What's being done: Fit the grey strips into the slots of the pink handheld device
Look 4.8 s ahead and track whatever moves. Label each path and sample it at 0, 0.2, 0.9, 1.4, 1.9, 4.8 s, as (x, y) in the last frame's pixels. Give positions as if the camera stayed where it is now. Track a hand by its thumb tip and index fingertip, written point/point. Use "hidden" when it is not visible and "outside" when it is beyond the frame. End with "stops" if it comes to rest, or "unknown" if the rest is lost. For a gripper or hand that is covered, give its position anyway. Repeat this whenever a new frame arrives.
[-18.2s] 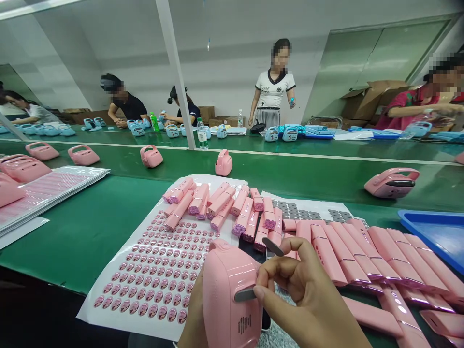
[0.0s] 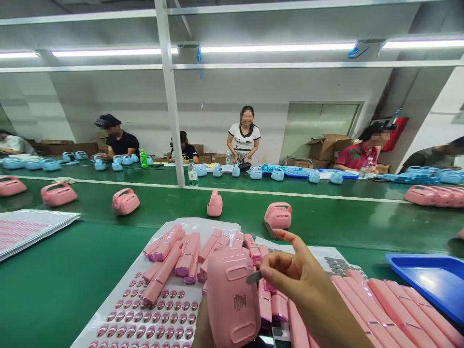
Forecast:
pink handheld device: (233, 297) (236, 304) (239, 308) (239, 310) (239, 311) (223, 297)
grey oval strip: (254, 277) (250, 289) (251, 294) (251, 295) (252, 296) (223, 269)
grey oval strip: (270, 230) (274, 237) (278, 247) (279, 252) (281, 257) (260, 323)
left hand: (220, 262)/(233, 255) (224, 269)/(240, 270) (230, 280)/(239, 287) (230, 277)/(239, 286) (231, 276)/(239, 285) (217, 269)/(231, 265)
right hand: (262, 260)/(271, 234) (260, 271)/(273, 242) (263, 276)/(278, 252) (262, 279)/(280, 257) (265, 283)/(283, 261) (265, 311)/(267, 319)

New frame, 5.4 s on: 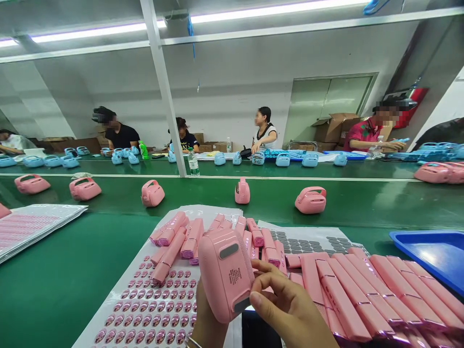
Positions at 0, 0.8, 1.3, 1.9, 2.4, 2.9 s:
pink handheld device: (227, 276) (226, 275) (226, 277) (235, 263) (237, 262) (255, 257)
grey oval strip: (228, 250) (227, 251) (229, 254) (239, 236) (242, 235) hidden
grey oval strip: (243, 304) (239, 303) (239, 306) (246, 281) (246, 278) hidden
left hand: (217, 253)/(229, 265) (213, 261)/(225, 271) (216, 261)/(229, 269) (232, 267)/(234, 244) (238, 267)/(233, 245) (239, 245)/(238, 244)
right hand: (250, 290)/(253, 301) (249, 290)/(247, 298) (245, 294)/(249, 301) (241, 282)/(249, 246) (255, 283)/(250, 246) (338, 301)/(315, 290)

